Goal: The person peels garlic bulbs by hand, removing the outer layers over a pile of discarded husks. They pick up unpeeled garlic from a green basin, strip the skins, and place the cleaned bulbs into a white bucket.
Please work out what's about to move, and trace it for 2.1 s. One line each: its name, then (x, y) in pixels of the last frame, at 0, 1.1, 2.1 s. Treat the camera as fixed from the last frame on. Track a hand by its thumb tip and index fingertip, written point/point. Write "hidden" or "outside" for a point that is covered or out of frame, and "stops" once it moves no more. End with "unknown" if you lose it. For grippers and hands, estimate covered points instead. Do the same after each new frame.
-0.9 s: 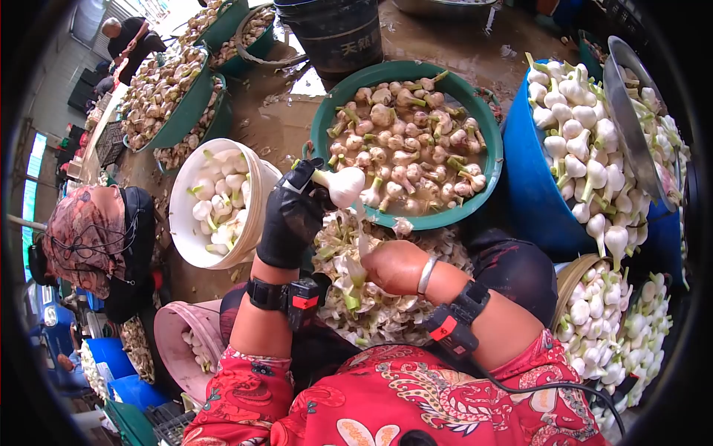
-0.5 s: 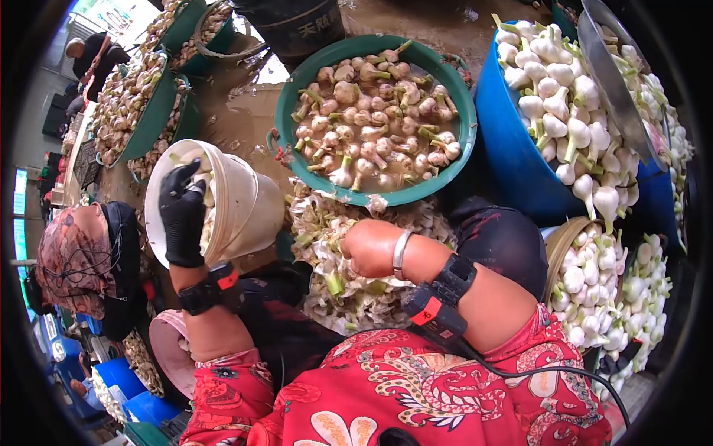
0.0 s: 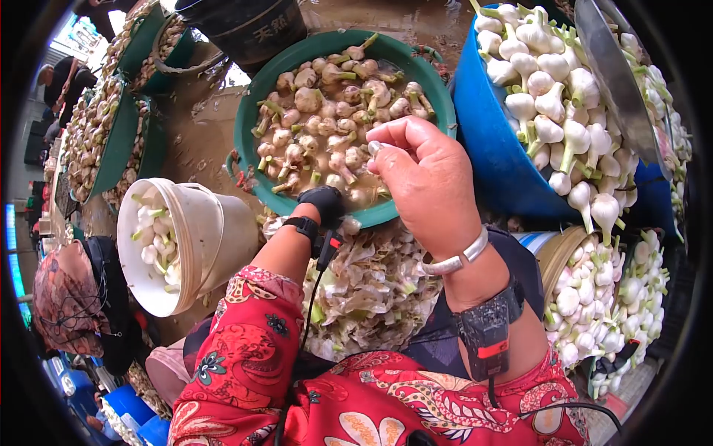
left hand: (339, 210)/(337, 206) (241, 222)/(253, 203) (250, 255)/(252, 219)
right hand: (380, 152)/(370, 142) (272, 262)/(278, 195) (287, 241)/(286, 224)

